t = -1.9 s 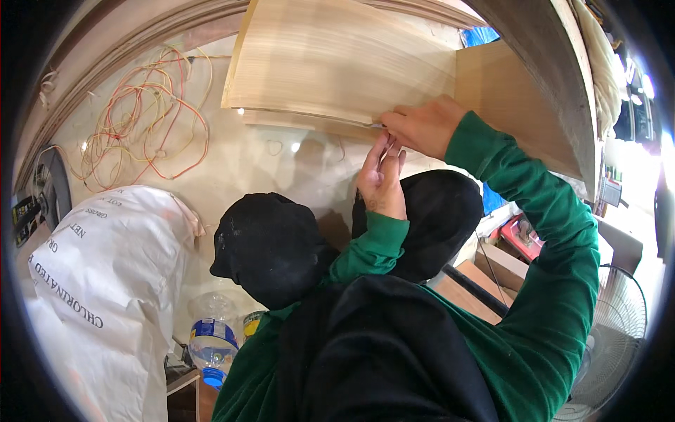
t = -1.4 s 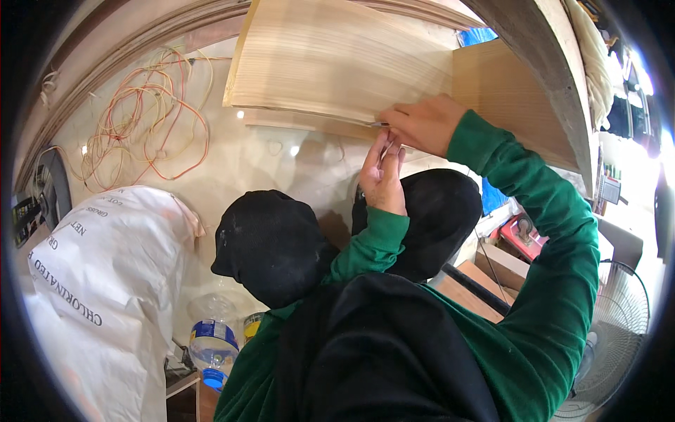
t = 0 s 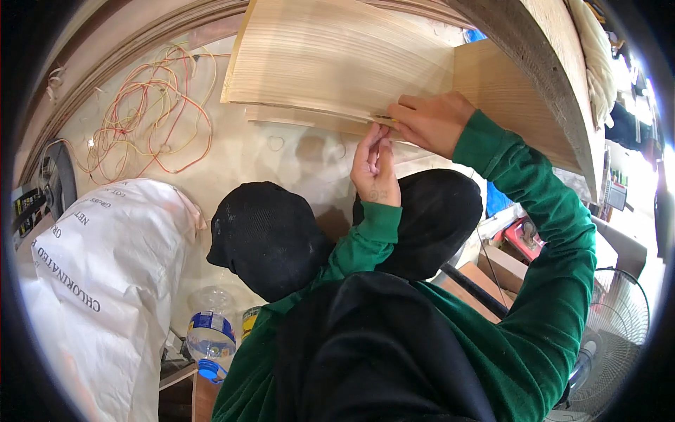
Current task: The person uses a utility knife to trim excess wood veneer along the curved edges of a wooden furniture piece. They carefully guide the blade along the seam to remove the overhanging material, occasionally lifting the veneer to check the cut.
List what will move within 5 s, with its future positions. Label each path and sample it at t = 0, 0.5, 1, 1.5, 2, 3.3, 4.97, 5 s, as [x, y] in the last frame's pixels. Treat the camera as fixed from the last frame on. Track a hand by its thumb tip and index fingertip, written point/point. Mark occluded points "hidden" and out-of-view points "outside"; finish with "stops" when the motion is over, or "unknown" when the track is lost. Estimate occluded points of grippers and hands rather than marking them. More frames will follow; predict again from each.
left hand: [386, 141]/[373, 124] [358, 144]/[369, 144] [350, 82]/[346, 83] stops
right hand: [405, 129]/[403, 116] [402, 131]/[388, 117] [400, 122]/[386, 108] [401, 122]/[388, 109] [401, 124]/[388, 111] [402, 126]/[394, 115] stops

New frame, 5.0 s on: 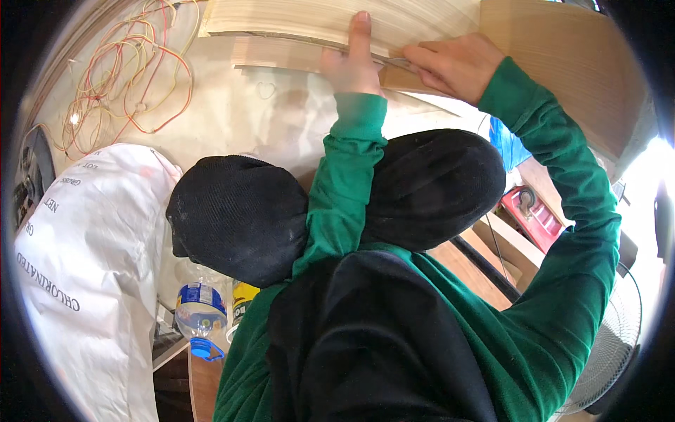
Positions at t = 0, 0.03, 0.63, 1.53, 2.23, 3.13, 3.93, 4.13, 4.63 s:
yellow utility knife: [404, 63] [404, 63] [403, 63] [398, 63] [396, 62] [403, 64] [398, 69] [396, 70] [390, 76]
left hand: [363, 16]/[354, 17] [363, 16]/[353, 17] [362, 16]/[354, 16] [361, 15]/[354, 21] [361, 14]/[356, 23] [362, 15]/[350, 19] [379, 79]/[358, 63] [382, 83]/[365, 68] [365, 76]/[353, 63]
right hand: [423, 72]/[414, 59] [423, 73]/[414, 59] [421, 71]/[415, 59] [416, 67]/[408, 53] [412, 69]/[409, 58] [420, 69]/[423, 57] [418, 48]/[419, 43] [397, 62]/[393, 49] [403, 94]/[391, 73]

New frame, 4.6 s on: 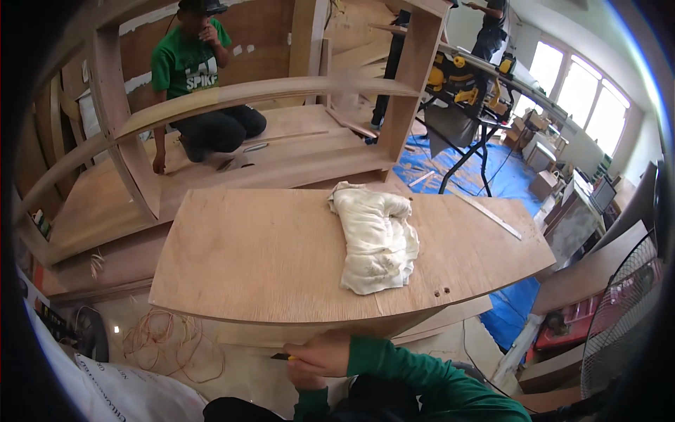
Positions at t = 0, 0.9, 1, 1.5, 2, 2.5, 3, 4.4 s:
yellow utility knife: [290, 358] [287, 364] [287, 365] [301, 347] [298, 350] [311, 340] [322, 336] [322, 340]
left hand: [317, 352]/[307, 347] [322, 349]/[314, 342] [324, 349]/[315, 342] [333, 351]/[324, 348] [332, 359]/[323, 355] [325, 351]/[320, 348] [324, 346]/[325, 344] [328, 344]/[331, 344]
right hand: [295, 364]/[294, 355] [290, 370]/[288, 360] [290, 370]/[288, 362] [307, 357]/[303, 344] [303, 357]/[303, 345] [319, 351]/[317, 335] [332, 339]/[323, 331] [330, 351]/[328, 332]

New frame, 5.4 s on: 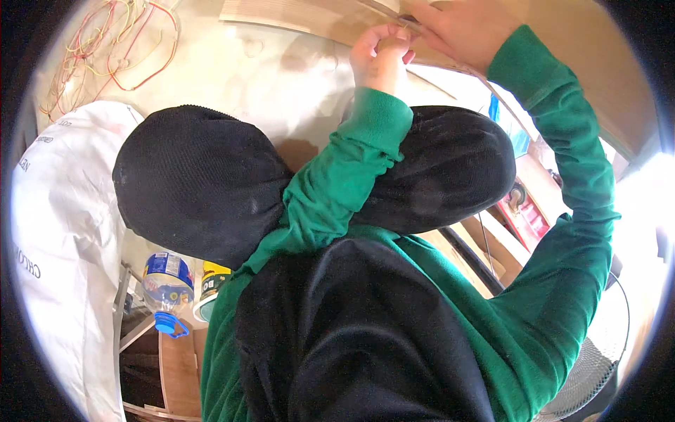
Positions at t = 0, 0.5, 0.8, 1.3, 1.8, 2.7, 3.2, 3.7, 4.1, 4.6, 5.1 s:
left hand: [402, 34]/[401, 33] [408, 30]/[399, 30] [410, 30]/[403, 31] [412, 30]/[407, 33] stops

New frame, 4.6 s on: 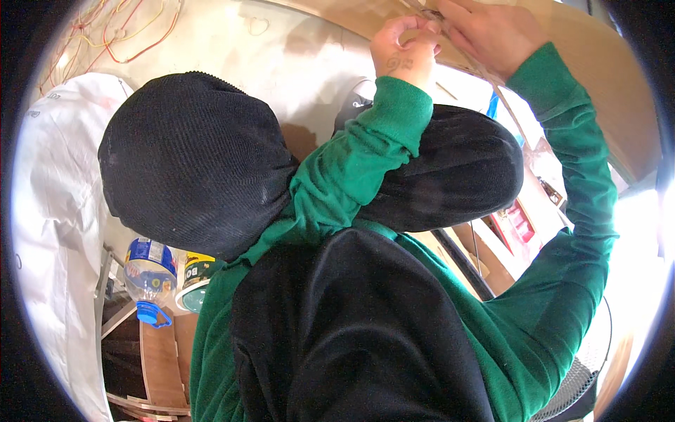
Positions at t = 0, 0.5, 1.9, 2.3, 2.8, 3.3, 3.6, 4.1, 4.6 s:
yellow utility knife: [437, 15] [442, 17] [444, 21] [445, 25] [455, 27] [460, 30] stops
left hand: [435, 26]/[428, 27] [437, 27]/[429, 25] [435, 39]/[432, 33] [434, 41]/[430, 37] [440, 33]/[432, 34] [438, 40]/[429, 35] [441, 34]/[433, 30] [439, 40]/[432, 37] [438, 43]/[432, 39]
right hand: [442, 34]/[446, 12] [455, 31]/[458, 19] [458, 36]/[458, 22] [458, 40]/[457, 25] [476, 37]/[477, 27] [474, 41]/[464, 22] [474, 39]/[472, 27] [476, 46]/[479, 31] [485, 43]/[483, 28]

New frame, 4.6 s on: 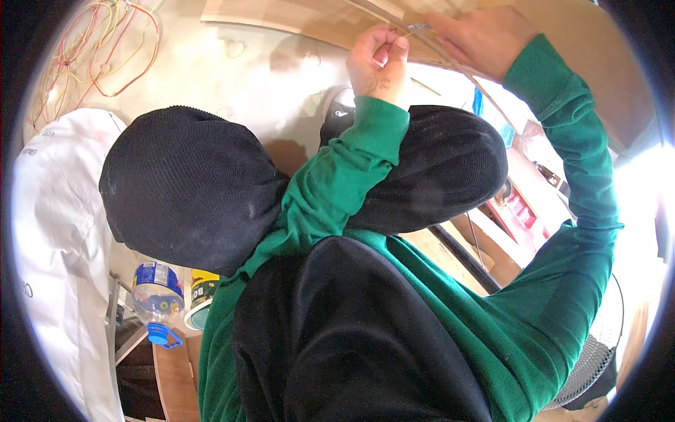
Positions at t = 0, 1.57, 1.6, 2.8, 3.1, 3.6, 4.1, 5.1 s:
yellow utility knife: [424, 27] [491, 97] [493, 96] [438, 128] [421, 119] [409, 115] [408, 102] [405, 73]
left hand: [405, 43]/[399, 40] outside outside unknown
right hand: [449, 35]/[446, 21] [490, 104]/[486, 89] [492, 102]/[488, 86] [439, 126]/[424, 122] [422, 123]/[416, 123] [407, 122]/[410, 115] [462, 62]/[458, 44] [397, 73]/[401, 61]

